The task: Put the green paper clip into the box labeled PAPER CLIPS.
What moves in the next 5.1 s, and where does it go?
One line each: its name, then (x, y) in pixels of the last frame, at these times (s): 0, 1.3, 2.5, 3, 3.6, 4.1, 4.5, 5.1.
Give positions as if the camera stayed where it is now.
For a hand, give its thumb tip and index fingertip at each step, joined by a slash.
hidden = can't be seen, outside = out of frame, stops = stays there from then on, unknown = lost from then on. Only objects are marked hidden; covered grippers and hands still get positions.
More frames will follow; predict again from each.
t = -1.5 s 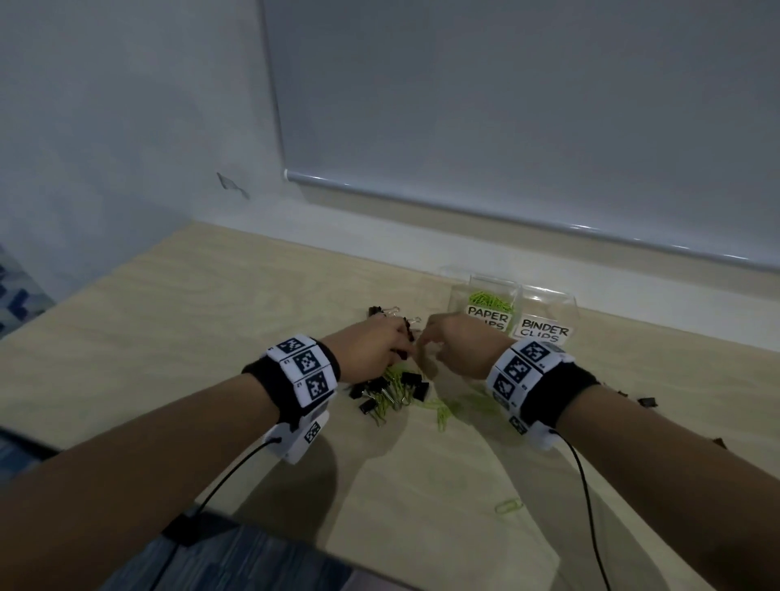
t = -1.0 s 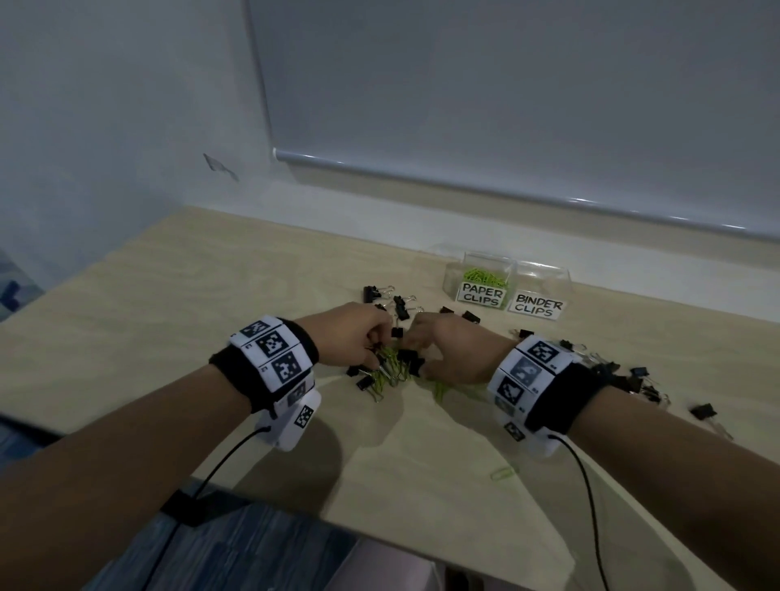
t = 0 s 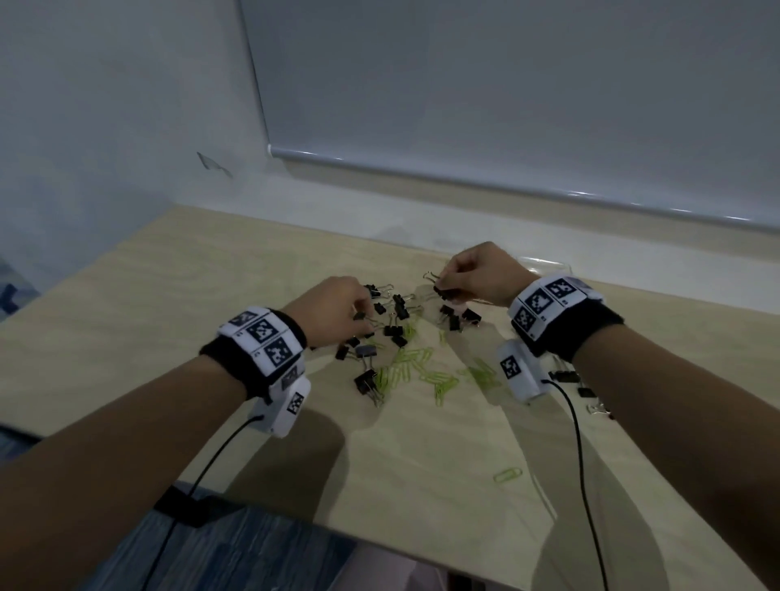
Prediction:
bunch of green paper clips: (408, 368) (408, 368) (461, 385) (471, 394) (456, 388) (456, 388) (456, 388) (469, 382)
left hand: (373, 326)/(370, 318) (405, 368)/(421, 362) (445, 407)/(446, 362) (450, 374)/(455, 377) (482, 288)/(484, 288) (488, 259)/(489, 260) (418, 398)/(436, 369) (458, 389)/(461, 373)
right hand: (438, 284)/(442, 290) (502, 367)/(486, 375) (483, 408)/(483, 370) (501, 386)/(494, 390) (512, 259)/(514, 256) (527, 311)/(514, 311) (520, 412)/(503, 396) (472, 404)/(478, 380)

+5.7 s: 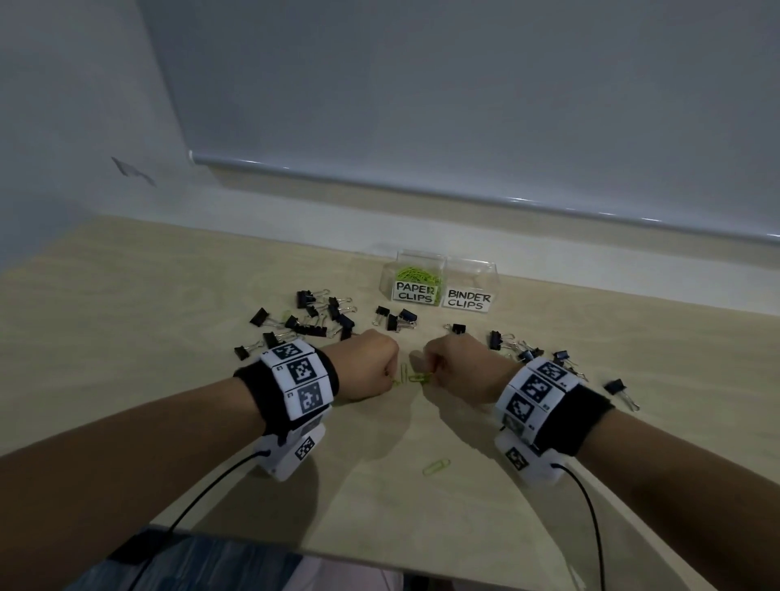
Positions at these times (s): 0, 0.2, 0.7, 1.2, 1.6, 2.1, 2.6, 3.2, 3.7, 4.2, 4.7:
bunch of green paper clips: (416, 378) (435, 339) (417, 273) hidden hidden hidden hidden hidden hidden hidden hidden
left hand: (387, 373)/(385, 376) (391, 359)/(392, 366) (417, 258)/(417, 251) (271, 308)/(281, 306) (279, 305)/(274, 310) (282, 305)/(271, 302) (284, 308)/(279, 317) (327, 348)/(331, 354) (331, 401)/(340, 397) (324, 378)/(332, 372) (375, 444)/(371, 382)
right hand: (442, 370)/(434, 373) (448, 340)/(441, 342) (428, 277)/(430, 275) (433, 252)/(429, 247) (313, 328)/(315, 322) (321, 340)/(314, 340) (328, 333)/(316, 338) (363, 338)/(359, 342) (432, 366)/(430, 372) (442, 371)/(436, 376) (419, 418)/(426, 380)

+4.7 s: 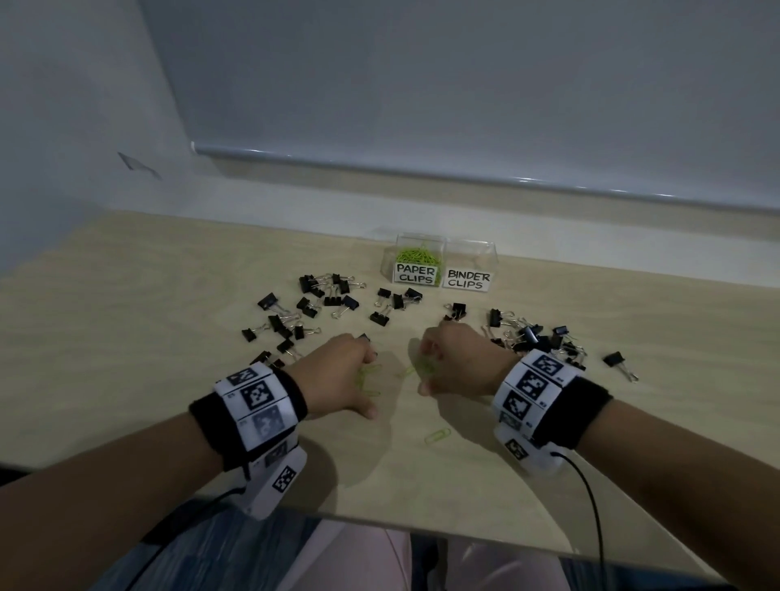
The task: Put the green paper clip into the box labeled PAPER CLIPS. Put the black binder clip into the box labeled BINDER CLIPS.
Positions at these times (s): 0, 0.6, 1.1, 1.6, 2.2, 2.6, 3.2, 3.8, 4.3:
left hand: (378, 416)/(373, 360) (399, 379)/(393, 373) (403, 342)/(398, 352) (415, 240)/(409, 245) (395, 369)/(386, 361) (404, 343)/(410, 337) (407, 360)/(400, 364) (407, 358)/(403, 360) (406, 342)/(400, 349)
right hand: (421, 392)/(427, 357) (431, 379)/(419, 378) (444, 351)/(446, 351) (435, 246)/(433, 250) (443, 354)/(448, 354) (460, 359)/(447, 362) (443, 387)/(441, 394) (453, 441)/(444, 438) (451, 433)/(438, 429)

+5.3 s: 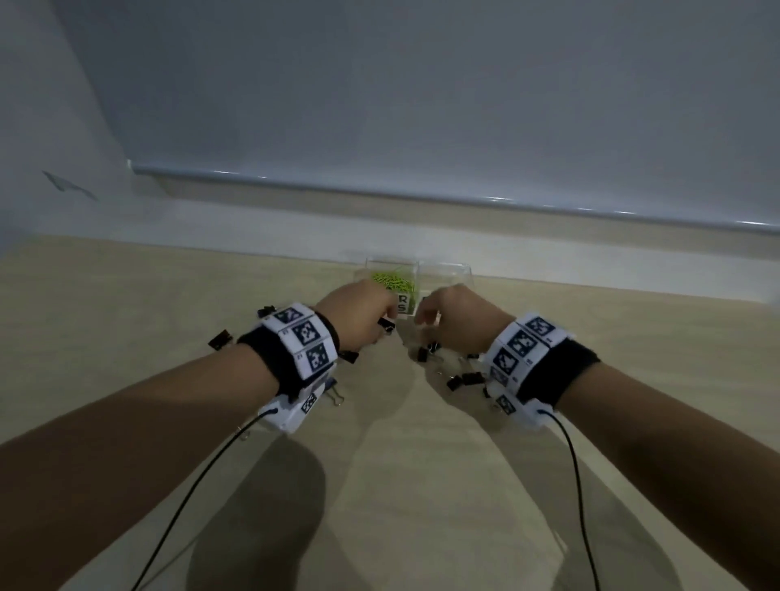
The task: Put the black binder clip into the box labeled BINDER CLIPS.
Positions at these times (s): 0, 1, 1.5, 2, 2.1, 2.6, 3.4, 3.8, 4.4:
black binder clip: (434, 347) (453, 265) (442, 292) (442, 292) (442, 292) (442, 292) (442, 292) hidden hidden
black binder clip: (386, 324) (428, 301) hidden hidden hidden hidden hidden hidden hidden
left hand: (383, 326)/(393, 314) (429, 313)/(429, 297) (470, 280)/(455, 256) (257, 319)/(252, 288) (259, 326)/(265, 293) (288, 339)/(280, 327) (434, 272)/(428, 269) (442, 272)/(423, 261) (252, 397)/(244, 337)
right hand: (422, 330)/(419, 327) (455, 270)/(454, 262) (481, 285)/(475, 272) (327, 313)/(305, 307) (303, 319)/(288, 301) (308, 333)/(306, 325) (473, 259)/(462, 263) (458, 279)/(452, 271) (281, 371)/(265, 332)

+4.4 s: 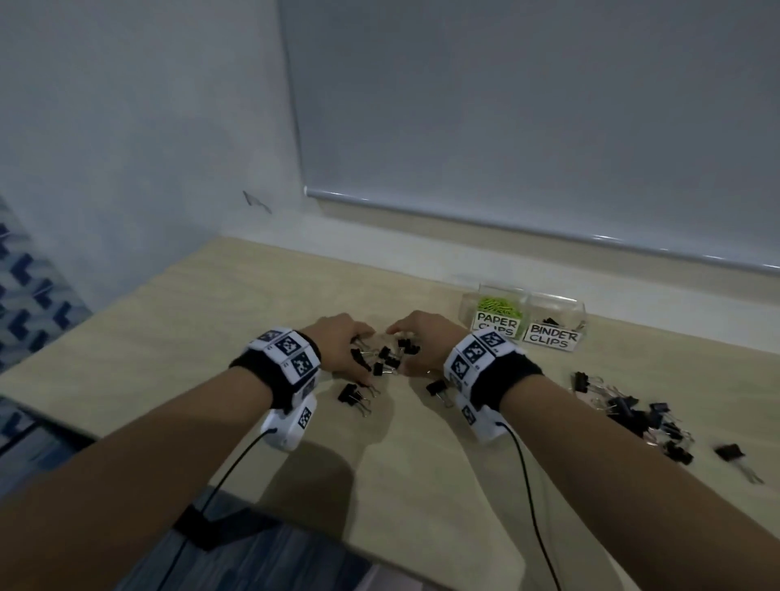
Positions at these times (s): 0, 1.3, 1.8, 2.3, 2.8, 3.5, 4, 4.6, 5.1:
left hand: (376, 384)/(369, 334) (539, 294)/(547, 297) (452, 328)/(450, 321) (370, 417)/(379, 375) (398, 393)/(390, 374) (553, 305)/(540, 288) (396, 410)/(390, 385) (408, 381)/(414, 370) (416, 370)/(417, 374)
right hand: (401, 367)/(389, 332) (565, 302)/(569, 297) (523, 344)/(519, 335) (451, 397)/(440, 368) (478, 377)/(470, 381) (573, 298)/(570, 292) (459, 386)/(465, 378) (456, 385)/(448, 384) (494, 374)/(490, 371)

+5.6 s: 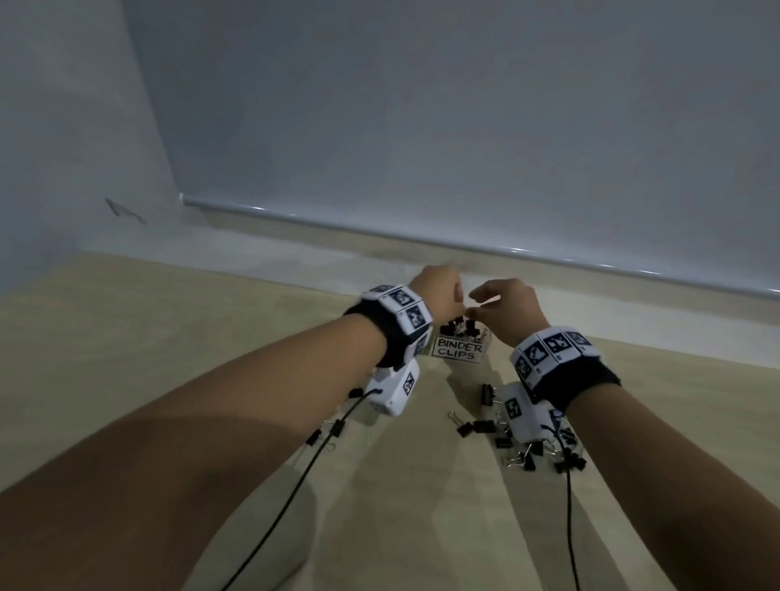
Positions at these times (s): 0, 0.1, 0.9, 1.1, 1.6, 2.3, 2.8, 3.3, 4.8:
black binder clip: (365, 359) (365, 359) (365, 359) (365, 359) (365, 359) (365, 359) (321, 375) (292, 412) (455, 303)
black binder clip: (356, 392) (356, 392) (356, 392) (351, 386) (394, 399) (454, 328) hidden hidden hidden
left hand: (463, 306)/(462, 304) (458, 306)/(453, 297) (314, 384)/(327, 384) (326, 396)/(340, 400) (339, 414)/(336, 411) (427, 312)/(425, 311) (324, 390)/(328, 388) (282, 395)/(305, 398) (458, 315)/(451, 304)
right hand: (468, 310)/(472, 299) (481, 308)/(478, 301) (386, 375)/(374, 370) (360, 404)/(352, 404) (395, 411)/(398, 407) (468, 329)/(460, 325) (340, 436)/(334, 432) (469, 390)/(458, 399) (499, 327)/(474, 322)

